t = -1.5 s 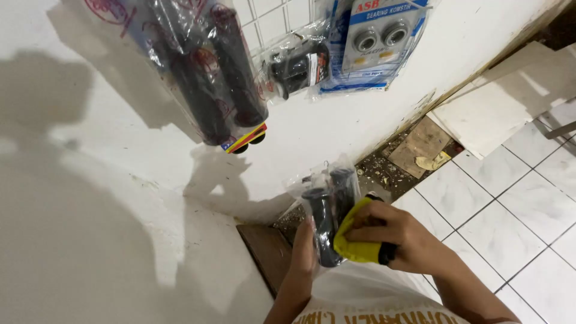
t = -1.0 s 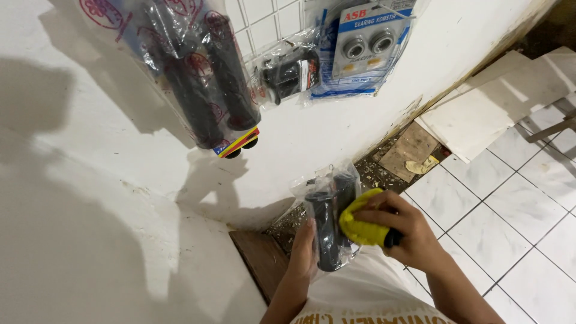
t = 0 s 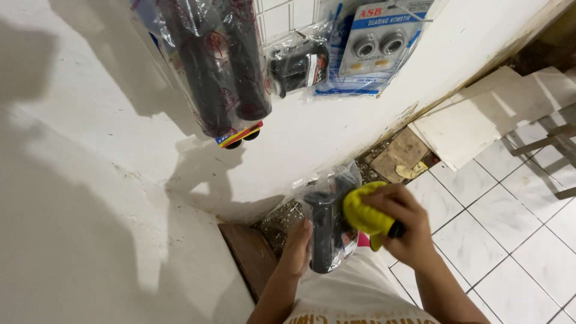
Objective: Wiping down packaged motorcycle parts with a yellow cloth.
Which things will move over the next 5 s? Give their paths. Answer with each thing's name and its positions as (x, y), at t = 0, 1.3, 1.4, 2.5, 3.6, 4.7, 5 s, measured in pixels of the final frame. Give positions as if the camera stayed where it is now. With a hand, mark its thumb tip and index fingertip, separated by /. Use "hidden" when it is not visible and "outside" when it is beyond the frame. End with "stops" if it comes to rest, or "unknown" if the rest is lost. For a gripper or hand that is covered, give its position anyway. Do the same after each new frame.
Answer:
black handlebar grips in clear plastic bag: (329, 220) (325, 218) (325, 215) (319, 209) (318, 206) (321, 216) (318, 206)
yellow cloth with black edge: (368, 212) (353, 238) (355, 218) (344, 241) (330, 229) (339, 212) (332, 242)
left hand: (307, 224)/(320, 215) (304, 219)/(321, 211) (304, 216)/(321, 207) (299, 213)/(313, 213) (300, 212)/(323, 212) (309, 217)/(322, 210) (301, 208)/(311, 203)
right hand: (369, 230)/(365, 200) (360, 252)/(343, 237) (367, 231)/(347, 210) (357, 260)/(334, 245) (331, 245)/(319, 225) (344, 226)/(333, 202) (331, 260)/(319, 247)

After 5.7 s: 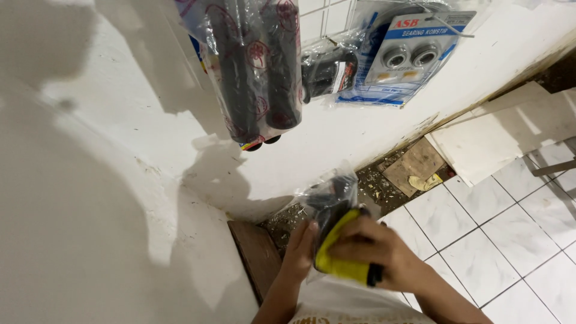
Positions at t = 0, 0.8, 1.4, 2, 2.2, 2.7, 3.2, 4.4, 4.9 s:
black handlebar grips in clear plastic bag: (330, 216) (328, 226) (318, 220) (325, 209) (323, 211) (324, 214) (327, 214) (335, 229) (335, 233)
yellow cloth with black edge: (343, 251) (355, 234) (354, 243) (375, 225) (371, 229) (376, 223) (372, 226) (400, 214) (391, 224)
left hand: (319, 233)/(321, 224) (310, 228)/(327, 220) (299, 224)/(313, 218) (319, 228)/(325, 207) (316, 230)/(328, 212) (324, 237)/(330, 216) (313, 232)/(323, 214) (318, 241)/(331, 229) (321, 243)/(331, 224)
right hand: (341, 270)/(331, 251) (348, 251)/(345, 230) (358, 257)/(342, 243) (368, 248)/(360, 221) (360, 246)/(357, 213) (375, 244)/(355, 234) (356, 251)/(354, 231) (411, 232)/(396, 200) (393, 232)/(380, 212)

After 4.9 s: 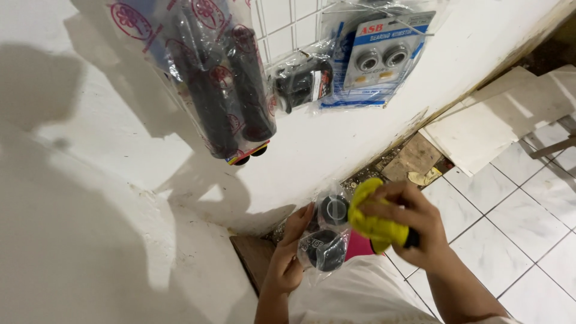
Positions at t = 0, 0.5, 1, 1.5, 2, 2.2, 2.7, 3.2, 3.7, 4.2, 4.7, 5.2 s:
black handlebar grips in clear plastic bag: (328, 232) (338, 232) (338, 236) (317, 232) (323, 232) (314, 230) (313, 229) (308, 228) (305, 225) (312, 223) (313, 223) (319, 225)
yellow cloth with black edge: (376, 217) (376, 210) (379, 205) (374, 208) (364, 210) (352, 227) (356, 226) (353, 237) (346, 231) (346, 238) (346, 234) (352, 223)
left hand: (314, 244)/(322, 224) (324, 246)/(329, 227) (323, 249)/(331, 233) (287, 235)/(309, 220) (296, 235)/(315, 229) (290, 234)/(317, 224) (292, 235)/(317, 227) (287, 238)/(310, 229) (281, 235)/(298, 227) (291, 235)/(301, 226) (295, 231)/(311, 223) (300, 235)/(316, 227)
right hand: (380, 225)/(365, 206) (379, 233)/(364, 210) (384, 221)/(367, 198) (381, 217)/(369, 191) (364, 224)/(355, 195) (349, 244)/(339, 220) (359, 243)/(346, 222) (361, 256)/(342, 236) (349, 249)/(335, 228) (362, 253)/(335, 238) (360, 249)/(335, 230) (361, 238)/(340, 213)

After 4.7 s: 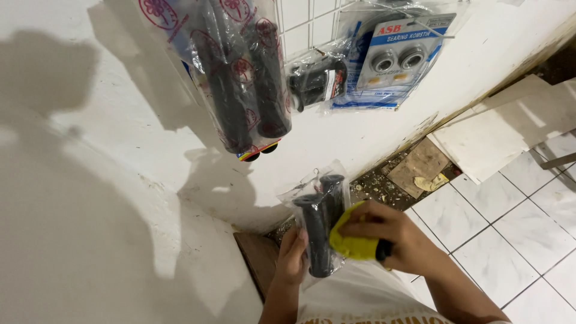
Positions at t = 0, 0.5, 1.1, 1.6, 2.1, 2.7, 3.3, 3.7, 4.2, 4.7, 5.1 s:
black handlebar grips in clear plastic bag: (320, 224) (326, 226) (336, 230) (339, 232) (336, 231) (332, 226) (343, 230) (342, 230) (343, 231) (340, 229) (336, 229)
yellow cloth with black edge: (355, 236) (361, 226) (373, 213) (376, 215) (368, 232) (363, 256) (371, 227) stops
left hand: (302, 231)/(318, 224) (307, 235)/(323, 227) (315, 239)/(326, 232) (318, 240)/(330, 236) (318, 239)/(332, 233) (312, 233)/(321, 233) (327, 236)/(338, 234) (330, 238)/(343, 233) (328, 237)/(338, 236) (327, 236)/(337, 227) (320, 234)/(331, 232)
right hand: (368, 251)/(344, 231) (369, 241)/(349, 214) (374, 221)/(367, 194) (374, 226)/(369, 199) (373, 246)/(357, 224) (371, 272)/(349, 252) (367, 240)/(363, 214) (367, 247)/(358, 221) (369, 246)/(364, 214) (370, 240)/(363, 212) (364, 249)/(356, 223)

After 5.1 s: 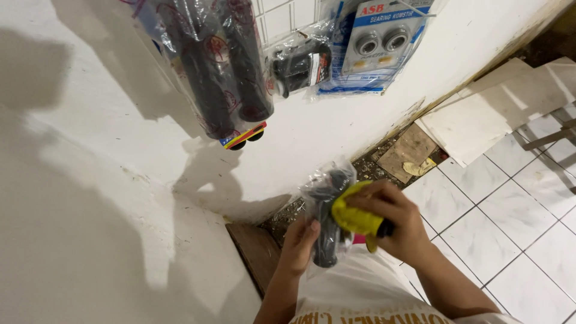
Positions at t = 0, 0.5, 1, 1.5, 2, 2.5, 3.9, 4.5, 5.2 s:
yellow cloth with black edge: (358, 212) (347, 221) (351, 207) (350, 205) (346, 208) (339, 219) (339, 226) (347, 217) (346, 225)
left hand: (313, 221)/(323, 219) (311, 224)/(318, 227) (311, 222)/(321, 219) (312, 220)/(320, 220) (311, 220)/(319, 220) (307, 219)/(317, 212) (304, 219)/(312, 228) (308, 220)/(318, 222) (308, 227)/(318, 231)
right hand: (356, 234)/(347, 208) (354, 230)/(338, 210) (355, 223)/(343, 197) (356, 223)/(343, 194) (347, 227)/(335, 202) (343, 233)/(328, 216) (341, 242)/(325, 226) (361, 235)/(339, 210) (357, 240)/(337, 218)

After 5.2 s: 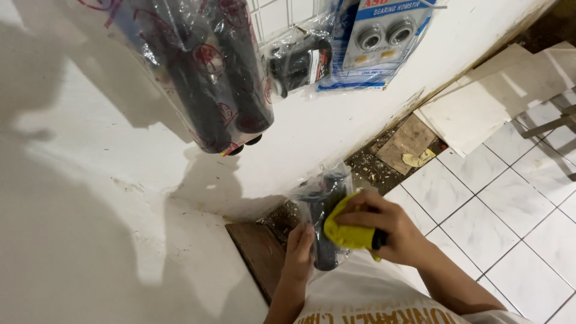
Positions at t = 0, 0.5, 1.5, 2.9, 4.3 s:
black handlebar grips in clear plastic bag: (325, 218) (327, 219) (338, 231) (337, 225) (331, 223)
yellow cloth with black edge: (349, 227) (347, 229) (374, 234) (373, 245) (372, 262)
left hand: (309, 227)/(319, 230) (307, 231)/(313, 225) (318, 235)/(340, 224) (316, 225)/(337, 223) (308, 223)/(323, 229)
right hand: (361, 242)/(340, 221) (356, 243)/(336, 223) (371, 255)/(365, 225) (377, 255)/(361, 240) (372, 282)/(359, 269)

